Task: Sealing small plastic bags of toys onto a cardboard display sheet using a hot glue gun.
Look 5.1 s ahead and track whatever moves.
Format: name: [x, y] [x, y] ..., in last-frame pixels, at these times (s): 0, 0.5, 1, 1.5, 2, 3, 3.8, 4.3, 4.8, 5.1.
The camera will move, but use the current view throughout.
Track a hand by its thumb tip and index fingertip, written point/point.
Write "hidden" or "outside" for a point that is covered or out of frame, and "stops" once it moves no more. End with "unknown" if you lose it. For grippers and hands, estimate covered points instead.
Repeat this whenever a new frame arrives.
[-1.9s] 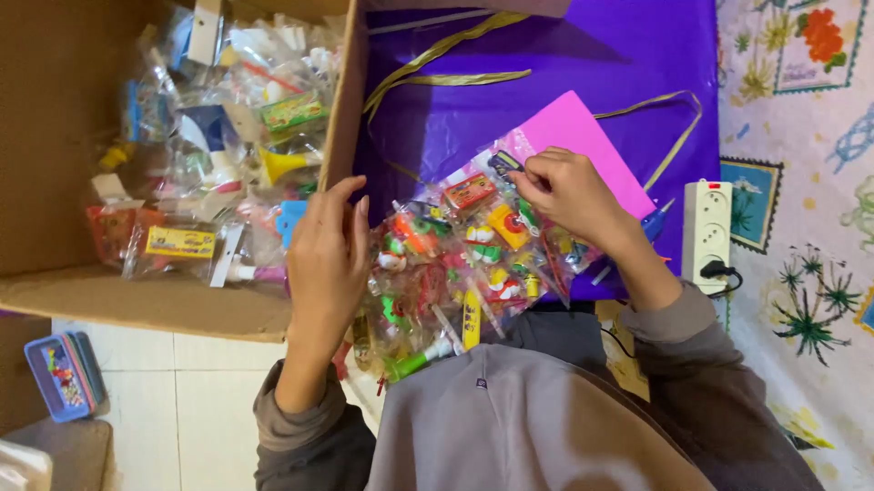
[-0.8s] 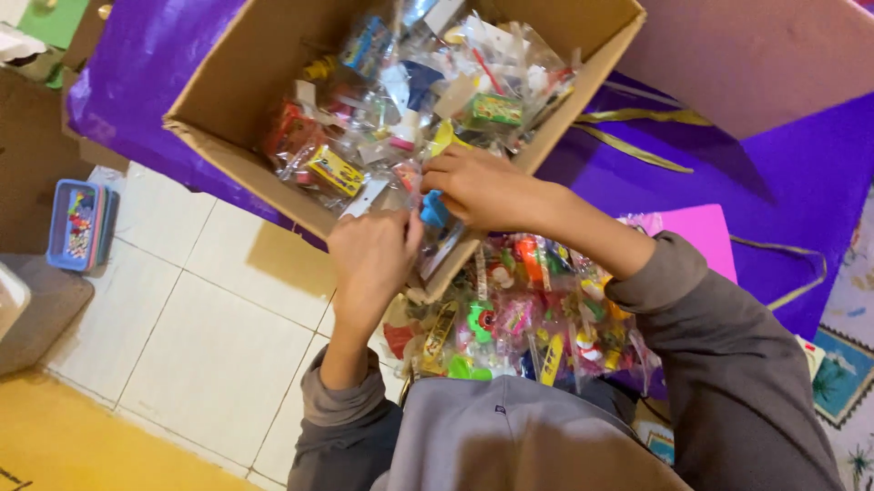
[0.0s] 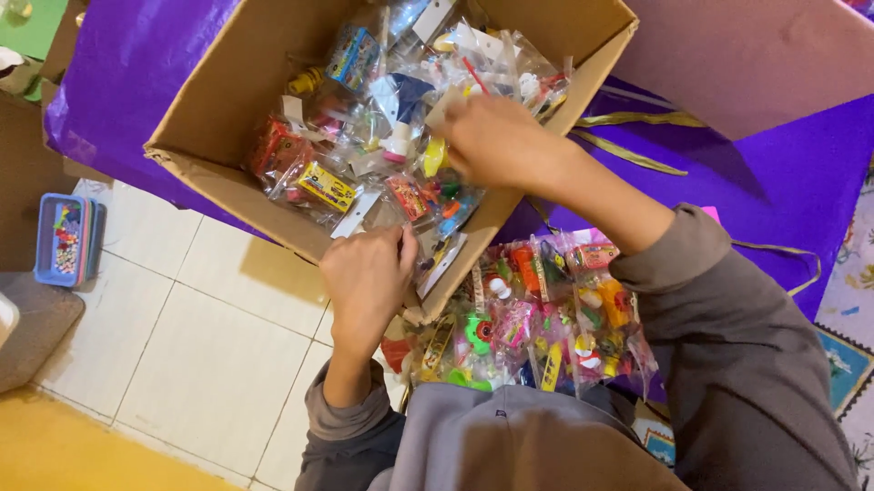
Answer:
small clear bag with green and yellow toy: hidden hidden hidden hidden [373, 184] [431, 210] [598, 261] [664, 289] [641, 259] [643, 249]
left hand: [404, 229]/[395, 254] [400, 236]/[393, 260] [398, 239]/[393, 258] [397, 238]/[391, 259] [397, 240]/[391, 258] [385, 230]/[379, 213] [628, 267]/[622, 233] [682, 256]/[680, 253] [670, 221]/[659, 228] [673, 208]/[665, 218]
right hand: [454, 150]/[460, 144] [439, 228]/[438, 219] [343, 177]/[339, 175] [383, 169]/[340, 138] [403, 190]/[373, 163] [452, 237]/[448, 206] [618, 281]/[625, 266] [700, 303]/[691, 298] [684, 409]/[726, 382] [690, 409]/[718, 386]

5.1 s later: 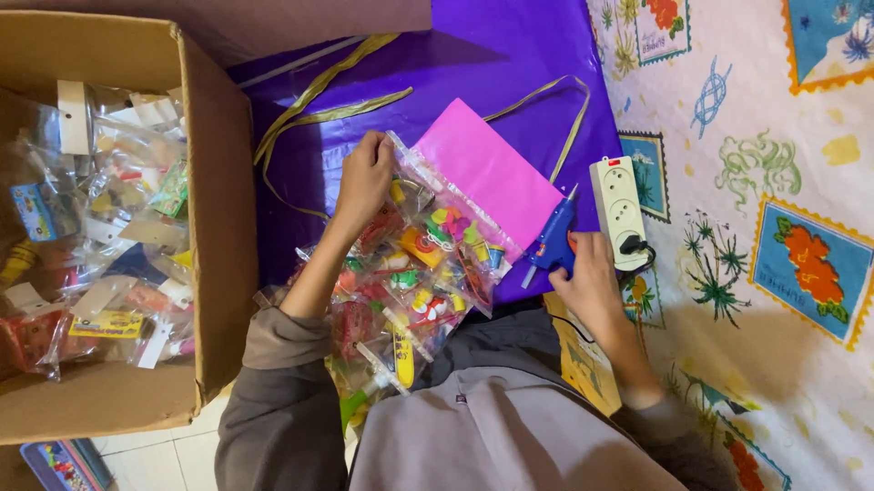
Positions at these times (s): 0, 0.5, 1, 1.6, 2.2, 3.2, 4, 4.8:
small clear bag with green and yellow toy: [399, 190] [395, 188] [413, 186] [417, 185] [417, 186] [417, 186] [417, 188] [400, 195]
blue hot glue gun: [556, 236] [505, 195] [467, 167] [465, 166] [463, 165] [464, 165] [465, 165] [475, 153]
left hand: [384, 140]/[395, 149] [391, 160]/[393, 162] [413, 174]/[417, 162] [416, 178]/[420, 167] [418, 180]/[419, 168] [416, 179]/[418, 168] [416, 178]/[418, 167] [403, 163]/[410, 154]
right hand: [565, 271]/[571, 235] [505, 227]/[499, 202] [454, 183]/[464, 174] [450, 181]/[461, 171] [450, 174]/[466, 173] [454, 176]/[471, 180] [455, 178]/[473, 182] [458, 173]/[474, 173]

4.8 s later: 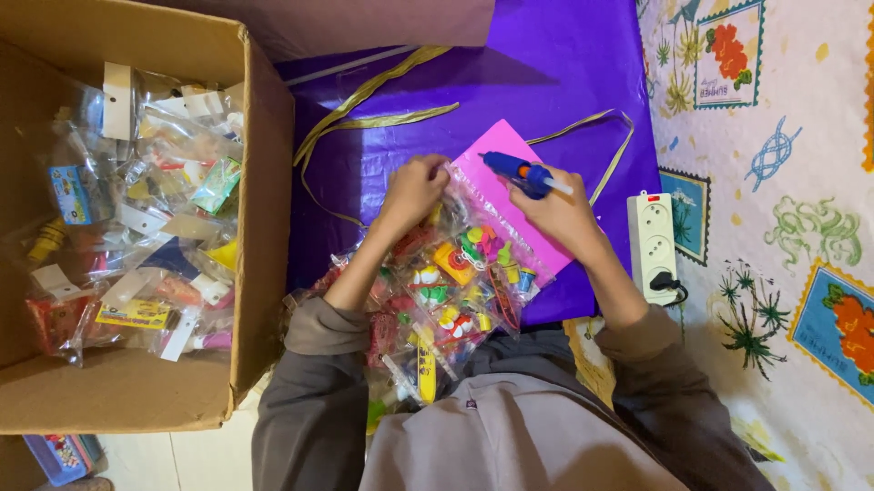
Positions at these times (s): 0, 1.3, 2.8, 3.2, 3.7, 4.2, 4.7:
small clear bag with green and yellow toy: [438, 206] [472, 192] [477, 196] [467, 171] [465, 155] stops
blue hot glue gun: [519, 172] [506, 170] [544, 177] [535, 204] [509, 190] stops
left hand: [446, 174]/[452, 165] [465, 166]/[467, 160] [489, 206]/[471, 174] [480, 173]/[466, 177] [475, 154]/[461, 173] stops
right hand: [506, 193]/[522, 194] [502, 189]/[504, 182] [527, 195]/[532, 188] [525, 221]/[539, 215] [501, 204]/[515, 196] [502, 204]/[519, 204] [502, 203]/[520, 206]

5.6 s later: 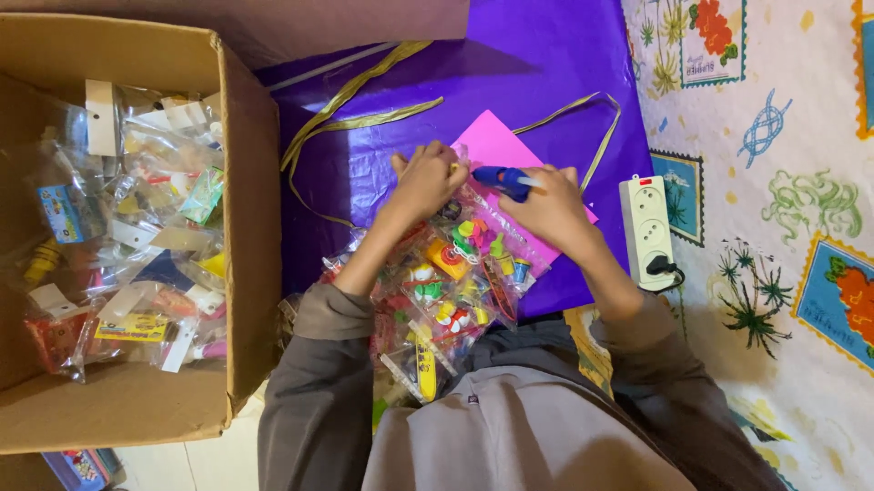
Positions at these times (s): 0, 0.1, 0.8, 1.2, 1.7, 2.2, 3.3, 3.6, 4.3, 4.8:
small clear bag with green and yellow toy: [457, 165] [459, 172] [465, 185] [455, 162] [458, 160] [459, 160] [454, 179] [441, 178] [460, 169] [461, 167]
blue hot glue gun: [503, 180] [514, 178] [541, 189] [530, 198] [505, 191] [505, 192] [539, 184] [549, 189] [545, 195] [515, 194]
left hand: [469, 167]/[456, 169] [471, 172]/[456, 168] [475, 205]/[462, 175] [469, 166]/[460, 171] [468, 160]/[458, 173] [469, 161]/[460, 176] [475, 191]/[463, 171] [477, 199]/[466, 172] [478, 181]/[470, 179] [473, 168]/[464, 178]
right hand: [495, 198]/[517, 201] [506, 199]/[529, 201] [531, 208]/[550, 212] [523, 219]/[540, 211] [495, 204]/[513, 201] [499, 206]/[516, 205] [526, 206]/[554, 209] [543, 206]/[558, 216] [533, 212]/[552, 211] [504, 207]/[519, 202]

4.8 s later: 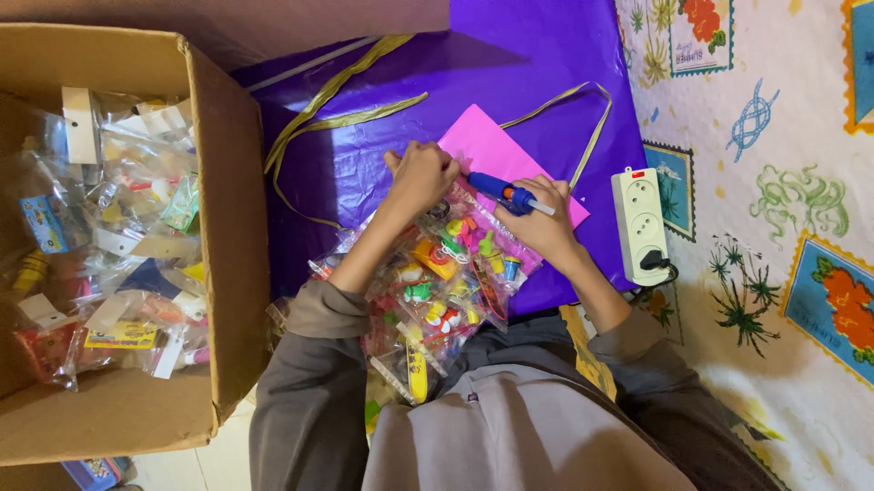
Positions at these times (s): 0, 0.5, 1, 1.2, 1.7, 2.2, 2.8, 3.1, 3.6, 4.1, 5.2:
small clear bag with green and yellow toy: [447, 166] [448, 167] [448, 168] [448, 171] [424, 176] [426, 176] [443, 176] [445, 177] [445, 178] [445, 178] [424, 178]
blue hot glue gun: [501, 194] [500, 194] [501, 195] [499, 195] [531, 196] [539, 195] [509, 206] [504, 204] [504, 205] [504, 204] [534, 210]
left hand: [458, 167]/[450, 178] [459, 166]/[452, 180] [459, 168]/[452, 181] [458, 172]/[454, 181] [458, 193]/[456, 182] [466, 198]/[461, 179] [461, 178]/[457, 185] [460, 179]/[459, 185] [460, 180]/[460, 184] [462, 181]/[461, 184] [472, 194]/[467, 191]
right hand: [490, 207]/[505, 202] [491, 209]/[506, 206] [495, 211]/[512, 212] [494, 210]/[512, 214] [528, 215]/[546, 217] [531, 210]/[545, 217] [497, 220]/[515, 214] [491, 217]/[509, 213] [497, 220]/[513, 220] [498, 217]/[518, 224] [524, 227]/[538, 223]

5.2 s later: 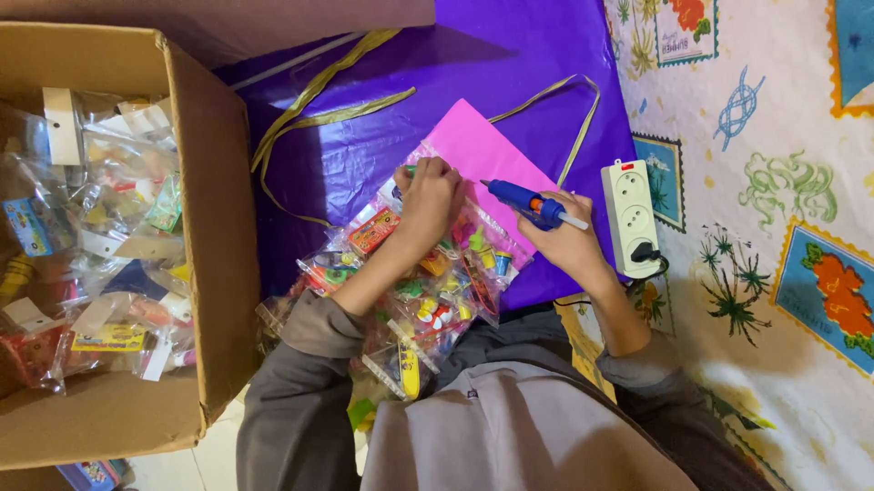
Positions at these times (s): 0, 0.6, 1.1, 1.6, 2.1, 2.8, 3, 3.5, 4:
blue hot glue gun: [526, 203] [500, 203] [497, 203] [500, 204] [508, 200] [525, 209] [518, 211] [505, 208] [505, 208]
right hand: [516, 220]/[530, 217] [489, 217]/[505, 213] [488, 216]/[506, 219] [491, 215]/[510, 223] [501, 220]/[527, 222] [518, 227]/[530, 227] [510, 227]/[522, 223] [494, 220]/[509, 216] [499, 222]/[512, 224]

